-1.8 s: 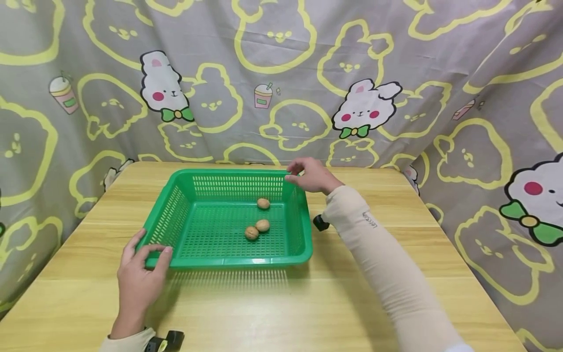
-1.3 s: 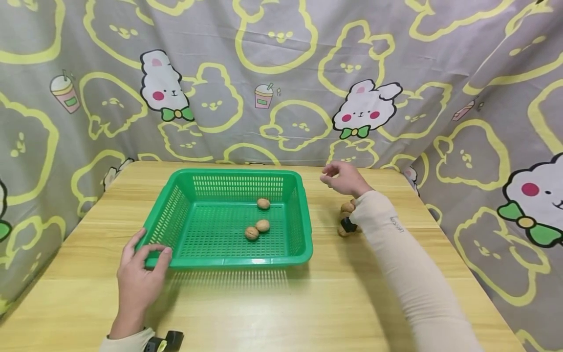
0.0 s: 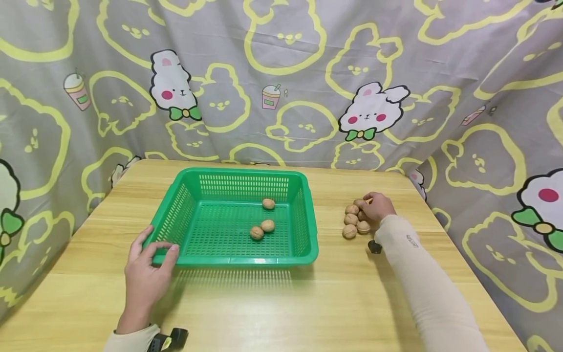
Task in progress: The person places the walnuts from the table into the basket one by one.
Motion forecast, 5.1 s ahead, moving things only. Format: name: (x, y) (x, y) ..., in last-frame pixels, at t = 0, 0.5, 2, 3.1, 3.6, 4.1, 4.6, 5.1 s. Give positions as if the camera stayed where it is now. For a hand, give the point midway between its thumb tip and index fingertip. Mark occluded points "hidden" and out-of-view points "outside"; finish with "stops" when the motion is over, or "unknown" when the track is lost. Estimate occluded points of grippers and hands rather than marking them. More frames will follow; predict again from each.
brown walnut: (360, 204) (360, 204) (365, 184) (344, 170) (331, 167) (313, 167) (291, 170) (284, 170)
right hand: (362, 202) (363, 203) (361, 182) (345, 164) (331, 161) (312, 162) (290, 167) (281, 167)

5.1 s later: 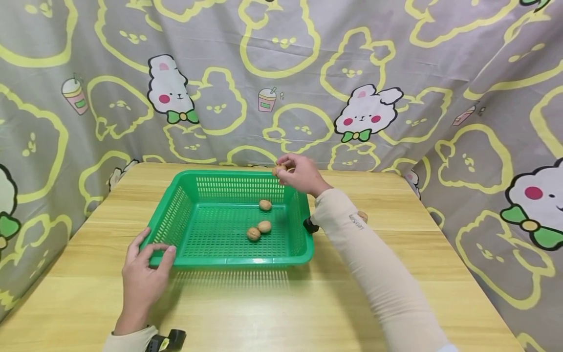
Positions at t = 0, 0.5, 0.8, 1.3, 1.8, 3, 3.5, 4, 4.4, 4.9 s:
brown walnut: (279, 171) (262, 182) (258, 193) (257, 202) (255, 207) (246, 208) stops
right hand: (276, 169) (258, 181) (252, 194) (252, 201) (250, 207) (246, 194) (254, 174) (290, 164) (321, 172) (346, 182)

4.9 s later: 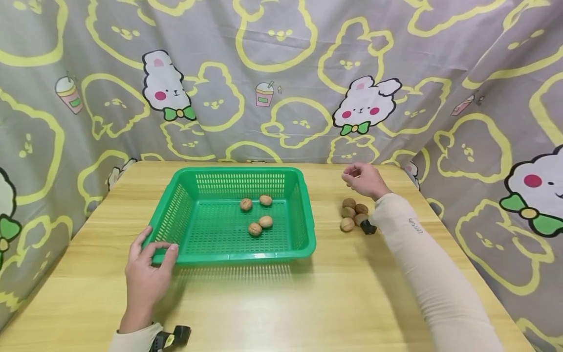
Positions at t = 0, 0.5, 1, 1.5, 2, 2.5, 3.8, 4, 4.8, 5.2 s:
brown walnut: (362, 209) (362, 209) (360, 207) (362, 206) (359, 200) (352, 191) (323, 173) (318, 170) (292, 163) (282, 169)
right hand: (345, 176) (359, 192) (362, 204) (364, 205) (360, 197) (347, 188) (317, 170) (312, 167) (287, 159) (278, 164)

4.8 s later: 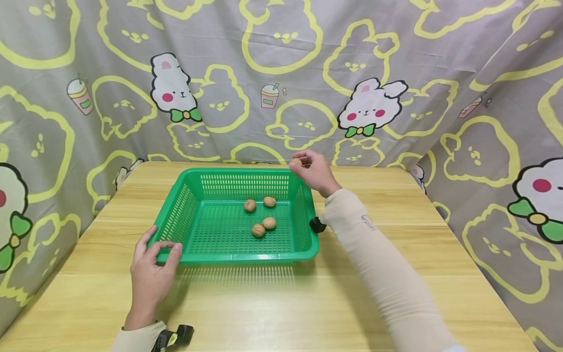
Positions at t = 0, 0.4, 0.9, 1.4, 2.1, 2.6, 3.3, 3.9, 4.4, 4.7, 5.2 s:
brown walnut: (296, 164) (286, 170) (279, 182) (270, 202) (275, 211) (276, 213) stops
right hand: (291, 161) (282, 165) (274, 178) (267, 201) (270, 211) (268, 212) (265, 194) (295, 175) (336, 183) (350, 199) (360, 217)

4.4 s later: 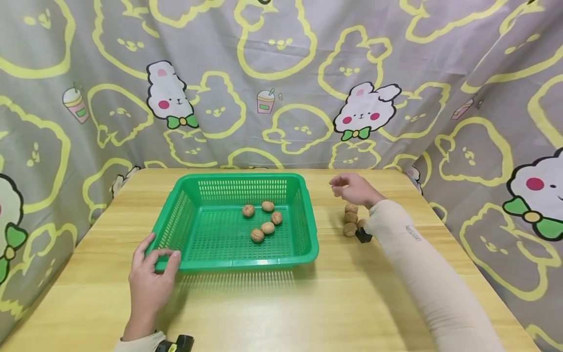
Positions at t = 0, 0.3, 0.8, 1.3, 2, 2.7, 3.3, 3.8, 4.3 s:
light brown walnut: (362, 225) (362, 225) (362, 223) (362, 225) (363, 217) (357, 206) (349, 194) (346, 188) (338, 184)
right hand: (333, 185) (348, 201) (358, 219) (362, 225) (361, 216) (356, 205) (346, 192) (343, 186) (334, 182)

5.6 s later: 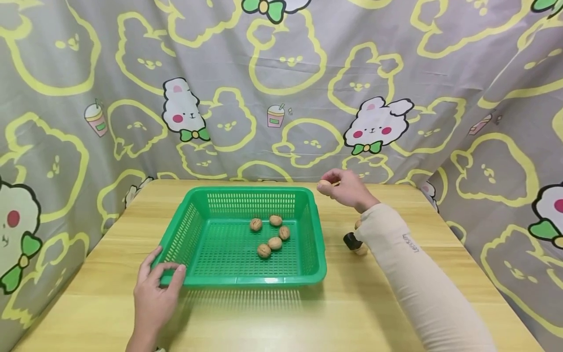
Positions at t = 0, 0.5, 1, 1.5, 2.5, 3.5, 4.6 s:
light brown walnut: (324, 186) (311, 183) (298, 185) (284, 190) (271, 218) (266, 226) (266, 226)
right hand: (320, 184) (306, 180) (293, 182) (279, 187) (266, 218) (264, 217) (288, 176)

